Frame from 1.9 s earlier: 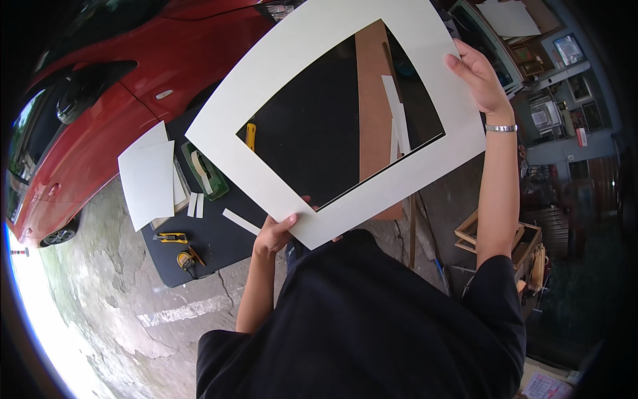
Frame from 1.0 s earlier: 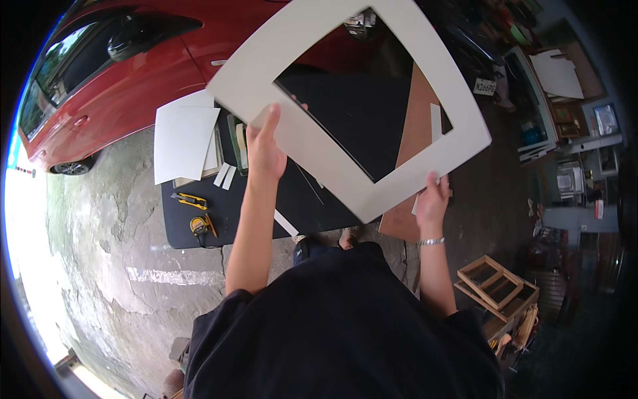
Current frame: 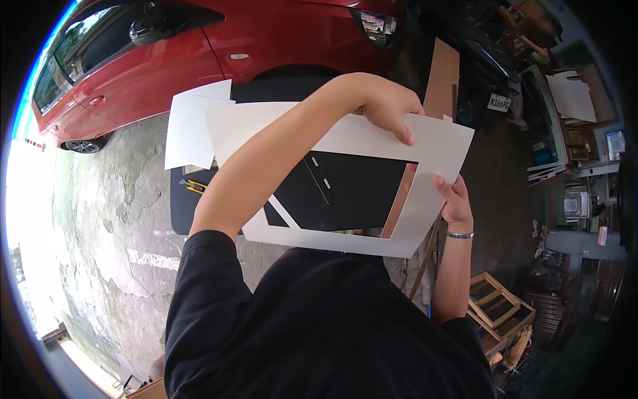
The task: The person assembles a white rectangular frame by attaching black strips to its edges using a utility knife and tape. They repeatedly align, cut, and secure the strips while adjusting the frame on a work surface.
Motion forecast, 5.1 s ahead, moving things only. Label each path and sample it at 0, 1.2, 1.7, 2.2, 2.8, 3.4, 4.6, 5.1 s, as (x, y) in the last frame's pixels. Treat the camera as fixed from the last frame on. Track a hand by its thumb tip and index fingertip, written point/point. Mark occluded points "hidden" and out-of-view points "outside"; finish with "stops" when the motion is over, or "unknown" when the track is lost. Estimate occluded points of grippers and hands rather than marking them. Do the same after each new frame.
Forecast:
white rectangular mat frame: (341, 185) (305, 182) (208, 200) (212, 187) (231, 192) (302, 223) (319, 231) (304, 207)
black strip with tape tabs: (319, 177) hidden (317, 178) (351, 173) (400, 154) (395, 175) stops
left hand: (410, 146)/(410, 132) (304, 149)/(300, 145) (163, 179)/(167, 167) (179, 160)/(185, 151) (209, 155)/(211, 146) (287, 177)/(279, 168) (379, 174)/(373, 171) (312, 165)/(313, 163)
right hand: (440, 176)/(426, 162) (364, 142)/(347, 145) (323, 203)/(332, 197) (350, 206)/(351, 205) (391, 199)/(390, 193) (397, 212)/(396, 208) (393, 211)/(382, 199) (381, 206)/(375, 194)

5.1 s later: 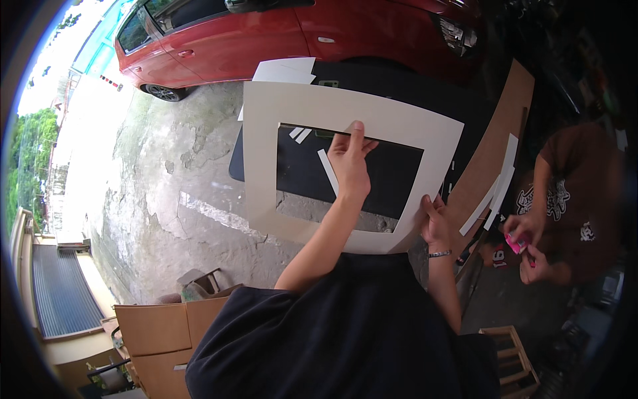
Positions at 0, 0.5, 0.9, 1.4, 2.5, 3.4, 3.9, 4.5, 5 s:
white rectangular mat frame: (347, 170) (304, 166) (293, 153) (224, 147) (233, 133) (254, 127) (263, 131) (258, 128) (252, 133)
folded black and white strip: (328, 172) (328, 172) (328, 172) (336, 173) (353, 148) (399, 198) (378, 216) (419, 246) (390, 220)
left hand: (359, 122)/(362, 124) (298, 113)/(303, 112) (274, 111)/(280, 110) (177, 129)/(180, 122) (191, 114)/(196, 115) (203, 102)/(208, 103) (219, 101)/(225, 103) (228, 90)/(230, 92) (228, 102)/(233, 104)
right hand: (426, 197)/(424, 185) (387, 190)/(384, 181) (393, 185)/(385, 183) (347, 199)/(350, 194) (393, 199)/(392, 197) (418, 177)/(406, 172) (413, 177)/(412, 177) (466, 232)/(466, 231) (426, 234)/(427, 237)

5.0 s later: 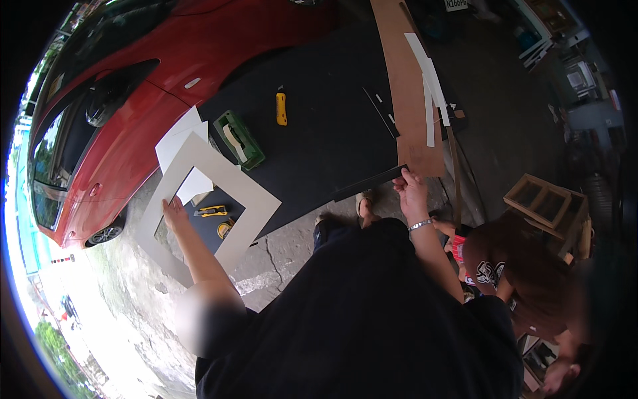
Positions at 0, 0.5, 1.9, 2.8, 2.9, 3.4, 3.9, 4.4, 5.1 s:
white rectangular mat frame: (201, 207) (212, 204) (222, 208) stops
black strip with tape tabs: (383, 111) (383, 111) (371, 111) (364, 115) stops
folded black and white strip: (369, 183) (354, 180) (327, 151) (365, 120) (365, 119) (366, 120) (364, 116) (373, 127) (373, 146)
wide white strip: (422, 65) (422, 65) (422, 65) (431, 83) (430, 83) (388, 89) (433, 83) (400, 109) (406, 110)
narrow black and white strip: (440, 94) (440, 94) (440, 94) (436, 91) (435, 91) (386, 96) (420, 106) stops
left hand: (162, 199)/(167, 197) (180, 194)/(189, 195) (335, 138)/(332, 139) (372, 110)/(369, 112) (371, 109)/(369, 111) (371, 110)/(369, 112) (370, 108)/(367, 110) (376, 119)/(374, 116) (352, 144)/(350, 141)
right hand: (405, 168)/(406, 170) (393, 167)/(395, 169) (366, 120)/(373, 116) (431, 98)/(442, 94) (430, 99)/(442, 94) (417, 117)/(422, 113) (429, 99)/(441, 104) (403, 143)/(421, 136) (382, 149)/(378, 150)

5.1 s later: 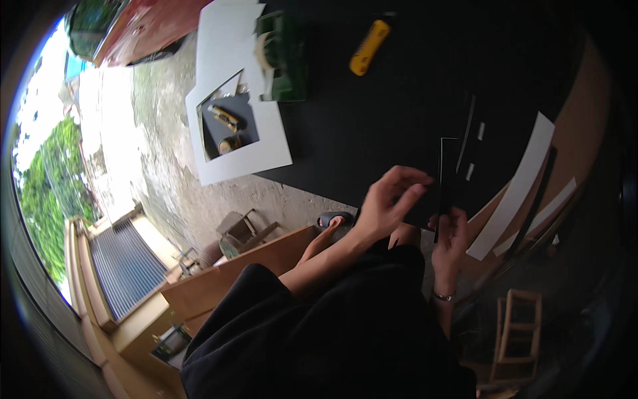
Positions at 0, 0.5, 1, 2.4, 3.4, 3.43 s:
white rectangular mat frame: (234, 125) (234, 125) (207, 133) (96, 236) (105, 227) (106, 225)
folded black and white strip: (446, 188) (444, 166) stops
left hand: (415, 185)/(418, 176) (193, 150)/(191, 150) (171, 157)/(174, 153) (91, 258)/(98, 241) (97, 263)/(107, 249) (95, 262)/(105, 248)
right hand: (445, 216)/(442, 207) (329, 152)/(337, 138) (265, 147)/(271, 140) (113, 257)/(114, 248) (163, 265)/(160, 255) (166, 262)/(163, 252)

